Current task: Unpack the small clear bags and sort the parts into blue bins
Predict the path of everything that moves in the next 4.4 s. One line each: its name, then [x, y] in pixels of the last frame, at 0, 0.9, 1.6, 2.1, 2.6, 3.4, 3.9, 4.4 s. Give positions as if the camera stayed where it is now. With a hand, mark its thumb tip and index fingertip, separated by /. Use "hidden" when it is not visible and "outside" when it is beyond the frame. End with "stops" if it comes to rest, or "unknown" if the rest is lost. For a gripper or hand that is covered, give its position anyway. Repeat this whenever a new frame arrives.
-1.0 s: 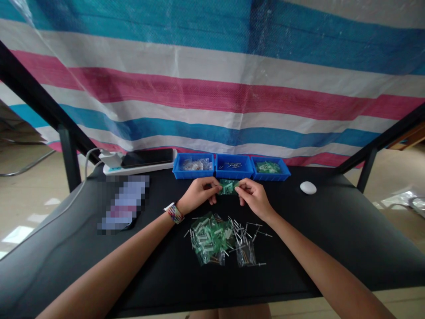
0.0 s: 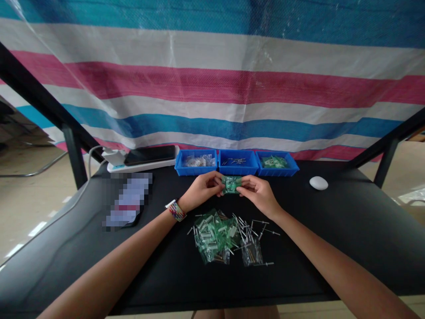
small clear bag of green wall plugs: [231, 184] [232, 183] [235, 185] [279, 153] [278, 157] [275, 163] stops
silver blind rivet: hidden hidden hidden hidden hidden [247, 224] [249, 209] [236, 194]
left hand: [227, 187]/[226, 183] [227, 183]/[223, 183] [230, 188]/[227, 187] [226, 185]/[226, 188] [227, 187]/[227, 190] [227, 190]/[228, 192] [227, 190]/[228, 193] [230, 195]/[229, 199]
right hand: [237, 188]/[238, 184] [242, 186]/[237, 183] [237, 189]/[236, 186] [284, 160]/[279, 152] [267, 171]/[262, 163] [249, 229]/[253, 228] [253, 210]/[257, 210] [239, 198]/[242, 197]

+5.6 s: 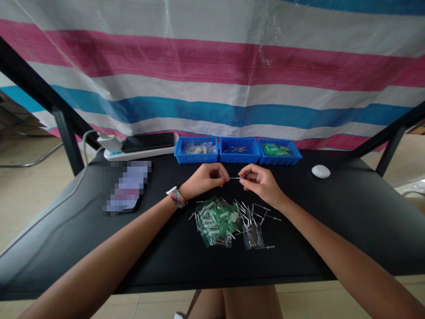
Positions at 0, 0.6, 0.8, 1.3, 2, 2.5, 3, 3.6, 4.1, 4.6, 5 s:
silver blind rivet: [235, 178] [248, 152] [241, 150] hidden hidden hidden hidden hidden hidden hidden hidden
silver blind rivet: [201, 202] [201, 202] [201, 202] [200, 204] [211, 181] [228, 167] stops
left hand: [230, 181]/[227, 181] [226, 177]/[227, 175] [225, 177]/[227, 175] [220, 163]/[223, 167] [218, 159]/[221, 169] [224, 163]/[224, 174] [225, 167]/[223, 175] [225, 169]/[223, 172] [223, 166]/[222, 172] [226, 167]/[221, 171] [226, 169]/[220, 168]
right hand: [238, 181]/[240, 176] [249, 156]/[252, 157] [249, 153]/[248, 154] [200, 204]/[198, 209] [209, 182]/[209, 186] [232, 167]/[235, 167] [233, 166]/[234, 167] [235, 165]/[237, 169] [232, 167]/[236, 171] [235, 164]/[236, 168] [234, 165]/[239, 166]

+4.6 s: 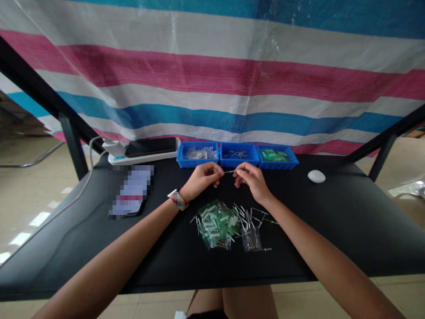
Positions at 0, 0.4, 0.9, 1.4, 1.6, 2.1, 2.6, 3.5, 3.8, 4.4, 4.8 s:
silver blind rivet: [230, 172] [229, 171] [243, 156] hidden hidden hidden hidden hidden hidden hidden hidden
silver blind rivet: hidden hidden hidden [242, 211] [242, 208] [242, 207] [243, 204] [232, 178] [231, 174] stops
left hand: [226, 173]/[222, 176] [227, 175]/[221, 173] [225, 174]/[221, 174] [226, 174]/[222, 175] [227, 174]/[222, 175] [226, 175]/[223, 176] [227, 176]/[223, 177] [229, 178]/[227, 185] [228, 179]/[225, 180] stops
right hand: [235, 171]/[236, 174] [234, 171]/[238, 172] [249, 159]/[246, 160] [246, 209]/[244, 208] [245, 206]/[244, 206] [243, 203]/[246, 202] [242, 201]/[245, 201] [236, 178]/[237, 176] [237, 172]/[237, 175] [234, 176]/[238, 178] [232, 177]/[236, 177]

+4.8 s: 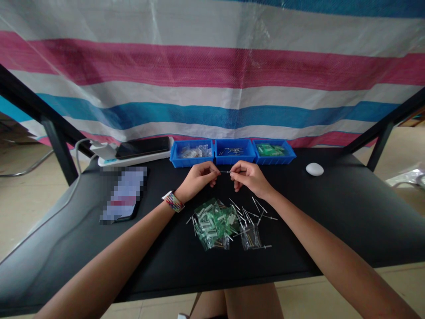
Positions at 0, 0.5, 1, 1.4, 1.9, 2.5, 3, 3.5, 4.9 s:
silver blind rivet: [226, 172] [227, 172] [226, 173] [228, 173] [241, 154] hidden hidden hidden hidden
silver blind rivet: [256, 205] [256, 205] [256, 205] [256, 205] [256, 205] [256, 204] [249, 197] [230, 174] [228, 173]
right hand: [228, 175]/[232, 175] [230, 172]/[233, 175] [228, 177]/[232, 173] [231, 173]/[237, 173] [249, 158]/[246, 160] [251, 198]/[255, 199] [245, 193]/[246, 194] [235, 174]/[234, 172] [231, 175]/[234, 172]

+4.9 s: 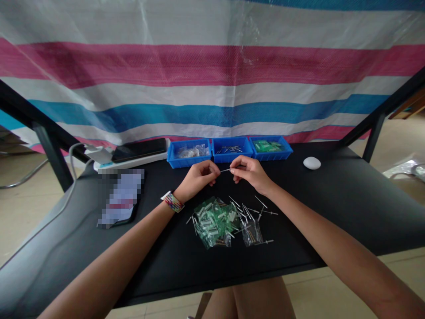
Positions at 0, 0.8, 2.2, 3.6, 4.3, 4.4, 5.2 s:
silver blind rivet: [226, 170] [226, 172] [238, 150] hidden hidden hidden hidden
silver blind rivet: [261, 202] [261, 202] [261, 202] [226, 179] [225, 169] stops
left hand: [222, 174]/[218, 175] [221, 171]/[218, 175] [220, 173]/[219, 172] [223, 178]/[223, 183] [222, 171]/[219, 173] stops
right hand: [229, 171]/[232, 168] [228, 173]/[232, 169] [246, 155]/[242, 152] [228, 180]/[226, 183] [228, 169]/[232, 172] [228, 169]/[232, 169] [228, 168]/[231, 167]

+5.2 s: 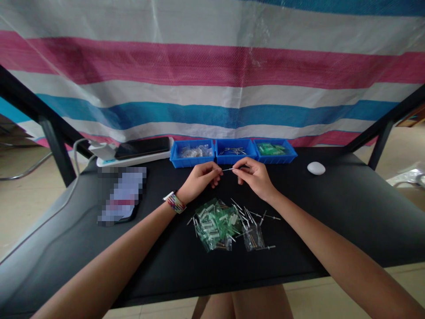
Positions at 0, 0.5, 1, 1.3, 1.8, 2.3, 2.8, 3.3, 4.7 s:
silver blind rivet: [236, 204] [236, 204] [236, 204] [236, 204] [236, 204] [236, 204] [235, 205] [229, 186] [227, 172]
right hand: [232, 170]/[235, 169] [233, 169]/[235, 173] [232, 171]/[236, 170] [232, 172]/[237, 172] [238, 167]/[243, 168] [235, 175]/[236, 174] [236, 200]/[239, 200] [233, 191]/[233, 191] [230, 173]/[235, 176]

